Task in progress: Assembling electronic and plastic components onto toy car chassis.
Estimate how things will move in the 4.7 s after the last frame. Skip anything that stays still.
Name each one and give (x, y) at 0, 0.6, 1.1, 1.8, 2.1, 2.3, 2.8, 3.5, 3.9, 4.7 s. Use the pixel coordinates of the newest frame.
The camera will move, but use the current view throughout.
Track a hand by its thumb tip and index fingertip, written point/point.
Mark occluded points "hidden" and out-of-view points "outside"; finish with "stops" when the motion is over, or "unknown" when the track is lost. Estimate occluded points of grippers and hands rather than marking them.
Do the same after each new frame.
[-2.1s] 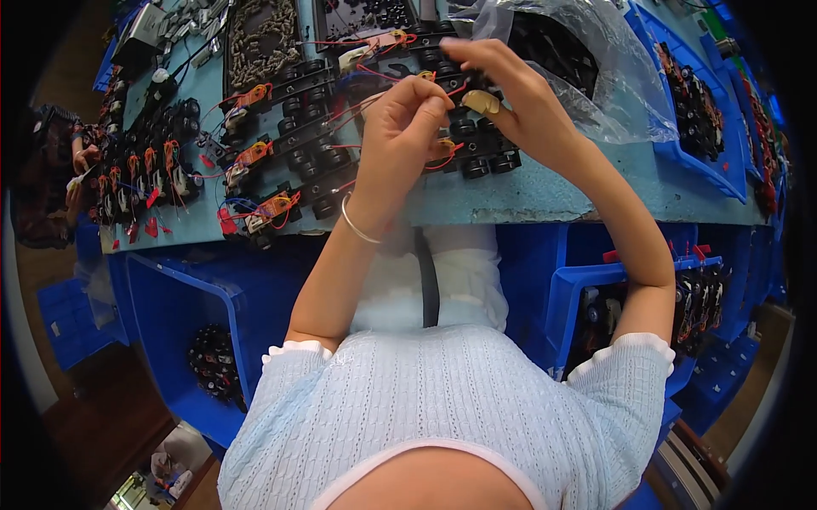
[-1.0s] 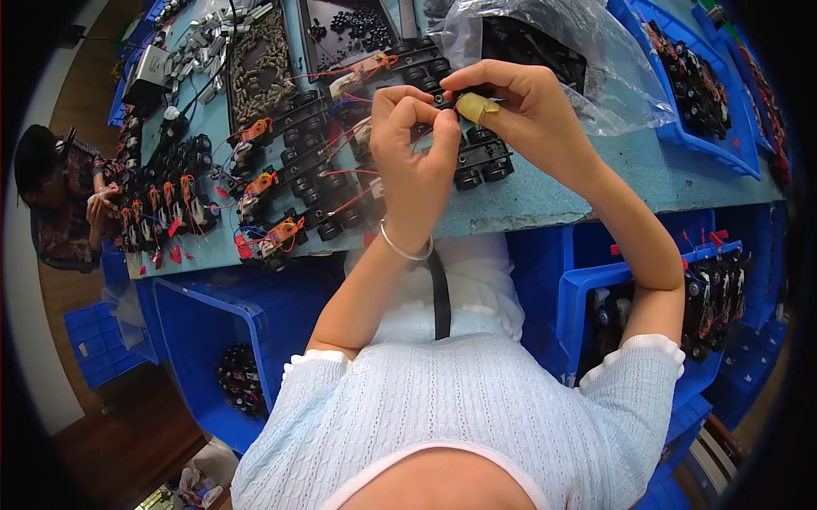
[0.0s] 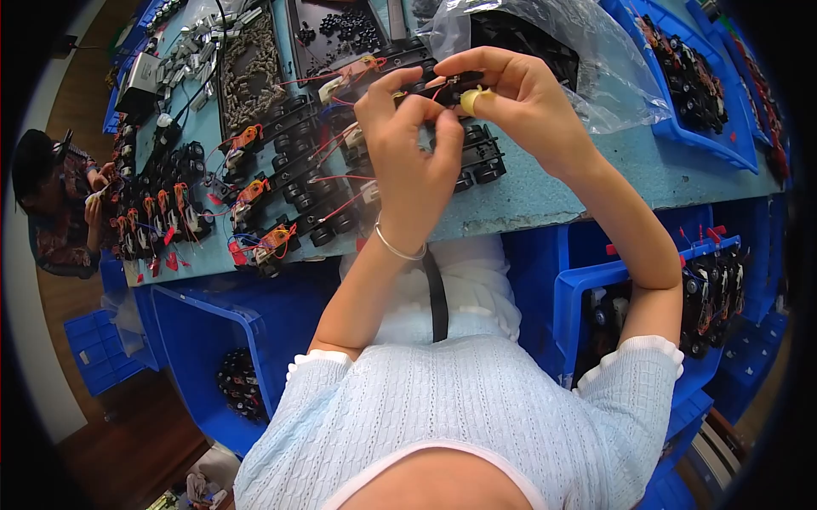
black toy truck chassis with orange circuit board: (434, 170) (434, 170) (434, 170) (434, 170) (434, 170) (434, 170) (434, 170) (434, 187) (433, 181) (440, 179)
narrow black plastic strip with wires: (447, 84) (467, 97) (469, 119) (486, 145) (506, 154) (495, 203) (489, 227) (481, 225) (477, 231) (484, 239)
left hand: (452, 116)/(438, 121) (432, 123)/(425, 136) (429, 131)/(434, 146) (464, 149)/(459, 142) (460, 151)/(454, 154) (459, 182)/(462, 179) (461, 217)/(464, 211) (443, 218)/(446, 209) (442, 218)/(442, 212) (449, 219)/(450, 212)
right hand: (460, 103)/(435, 73) (491, 104)/(469, 79) (506, 118)/(477, 90) (519, 162)/(509, 132) (539, 90)/(534, 75) (532, 50)/(535, 45) (551, 44)/(553, 47) (474, 159)/(494, 155) (482, 169)/(495, 161) (491, 168)/(501, 154)

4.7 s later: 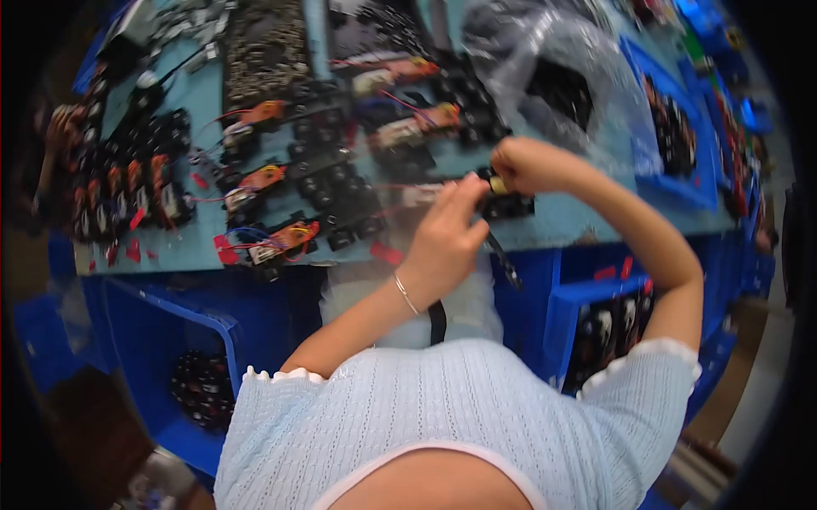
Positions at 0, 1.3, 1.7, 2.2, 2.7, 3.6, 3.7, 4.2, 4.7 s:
narrow black plastic strip with wires: (500, 255) (492, 259) (487, 259) (489, 258) (531, 195) (489, 191) (489, 191) (491, 193) (499, 193)
left hand: (467, 234)/(470, 228) (467, 234)/(467, 230) (456, 237)/(460, 231) (455, 234)/(457, 230) (484, 200)/(478, 195) (468, 194)/(462, 190) (470, 194)/(463, 188) (454, 216)/(471, 197) (455, 216)/(478, 192)
right hand: (500, 188)/(513, 177) (486, 149)/(474, 137) (496, 195)/(487, 186) (487, 196)/(488, 187) (556, 217)/(550, 195) (513, 204)/(495, 184) (513, 203)/(496, 184) (511, 187)/(526, 182) (535, 168)/(530, 178)

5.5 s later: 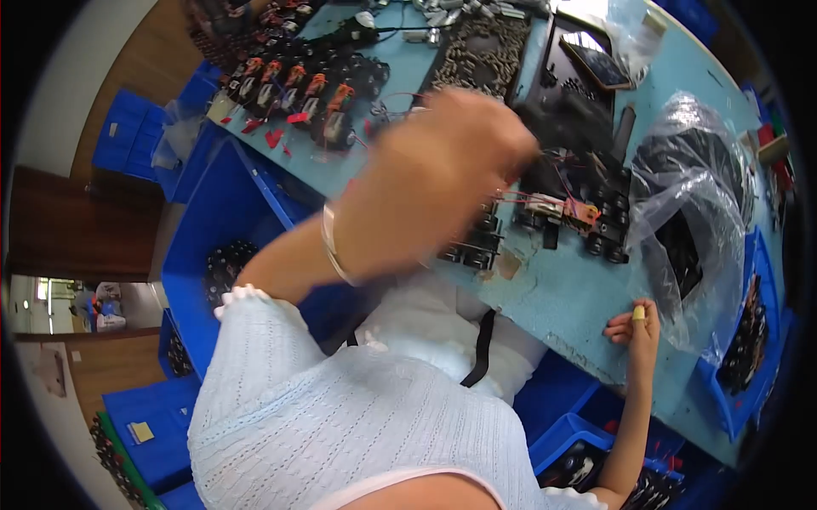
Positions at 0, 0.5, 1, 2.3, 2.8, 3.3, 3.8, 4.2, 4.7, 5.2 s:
black toy truck chassis with orange circuit board: (543, 127) (289, 77) hidden hidden hidden hidden hidden hidden hidden hidden
narrow black plastic strip with wires: hidden hidden hidden (341, 238) (399, 117) (469, 115) (453, 152) (461, 150) (474, 174) (470, 179)
left hand: (496, 178)/(513, 139) (314, 65)/(306, 52) (355, 182)/(358, 171) (349, 243)/(338, 227) (389, 124)/(406, 91) (431, 181)/(427, 167) (408, 142)/(412, 146) (425, 152)/(427, 155) (434, 178)/(437, 184) (457, 192)/(449, 195)
right hand: (638, 305)/(631, 304) (632, 313)/(628, 305) (479, 265)/(457, 227) (439, 281)/(413, 266) (419, 152)/(410, 140) (449, 142)/(438, 133) (458, 155)/(441, 150) (478, 153)/(467, 164) (490, 184)/(459, 158) (477, 186)/(472, 169)

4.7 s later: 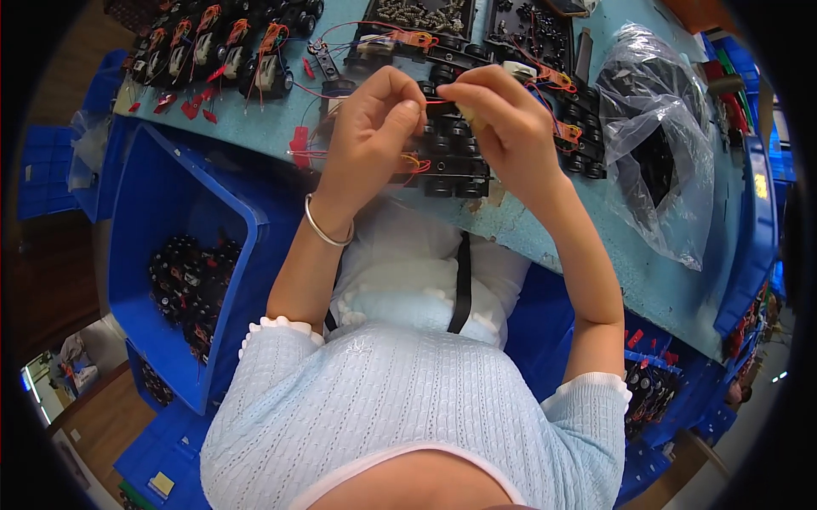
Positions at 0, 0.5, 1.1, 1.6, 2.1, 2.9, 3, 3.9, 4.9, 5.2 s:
black toy truck chassis with orange circuit board: (415, 166) (415, 166) (415, 166) (415, 166) (415, 166) (415, 166) (415, 166) (415, 166) (428, 177) (423, 174)
narrow black plastic strip with wires: (462, 97) (462, 102) (463, 89) (474, 106) (462, 111) (450, 130) (456, 131) (492, 200) (454, 231) (453, 234)
left hand: (416, 105)/(420, 112) (449, 118)/(439, 122) (465, 122)/(454, 123) (458, 119)/(445, 122) (421, 127)/(410, 136) (426, 118)/(428, 140) (430, 117)/(433, 138) (451, 169)/(453, 166) (420, 200)/(421, 194) (419, 201)/(422, 195)
right hand: (478, 107)/(447, 80) (471, 110)/(464, 92) (488, 113)/(473, 90) (479, 119)/(468, 89) (500, 124)/(481, 93) (488, 154)/(469, 115) (492, 152)/(475, 112) (648, 178)/(651, 178) (474, 168)/(491, 170) (479, 173)/(499, 175)

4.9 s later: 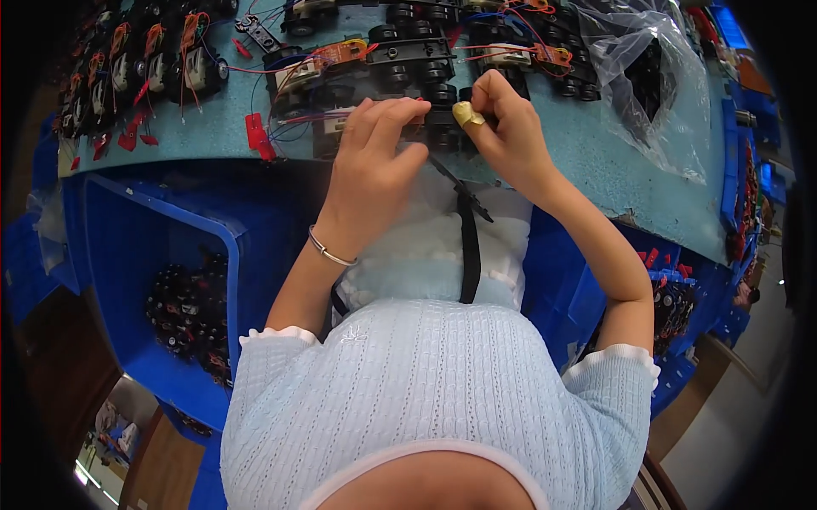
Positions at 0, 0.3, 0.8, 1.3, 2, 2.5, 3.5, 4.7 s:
black toy truck chassis with orange circuit board: (411, 131) (396, 123) (405, 113) (426, 106) (435, 106) (444, 111) (477, 122) (460, 116)
narrow black plastic strip with wires: (457, 186) (457, 190) (456, 187) (468, 198) (477, 202) (481, 197) (480, 124) (481, 125)
left hand: (409, 159)/(410, 153) (408, 161)/(412, 154) (403, 161)/(406, 154) (419, 175)/(422, 166) (428, 173)/(430, 166) (431, 170)/(433, 161) (431, 116)/(418, 119) (424, 149)/(448, 125)
right hand: (462, 110)/(482, 109) (468, 114)/(492, 113) (455, 107)/(473, 97) outside outside (481, 124)/(482, 110) (515, 142)/(497, 113) (516, 119)/(522, 118)

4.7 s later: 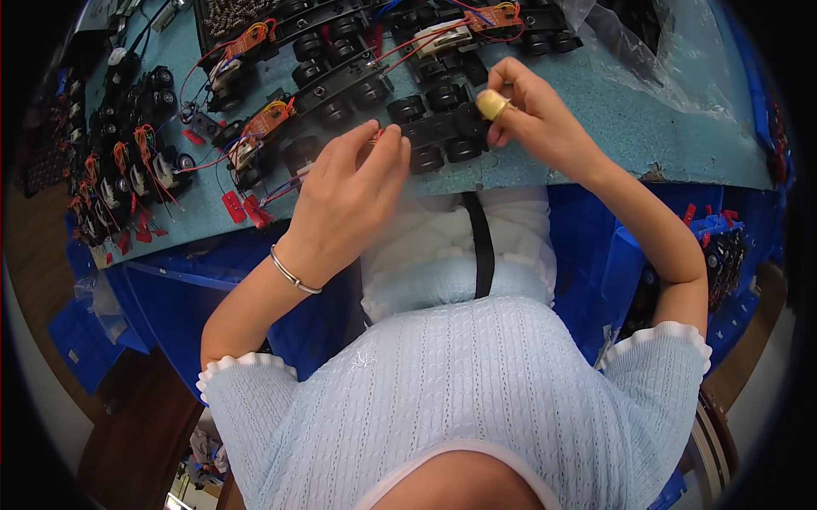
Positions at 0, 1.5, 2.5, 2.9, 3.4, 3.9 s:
black toy truck chassis with orange circuit board: (389, 147) (117, 186) (103, 254) stops
narrow black plastic strip with wires: hidden (213, 130) (189, 128) (216, 144) (272, 172) (274, 151)
left hand: (384, 176)/(400, 142) (125, 142)/(103, 130) (167, 210)/(131, 186) (198, 209)/(174, 189) (260, 219)/(237, 191) (261, 199)/(176, 188)
right hand: (481, 102)/(490, 97) (415, 114)/(361, 86) (280, 159)/(225, 128) (274, 126)/(247, 111) (261, 205)/(192, 223) (268, 184)/(217, 180)

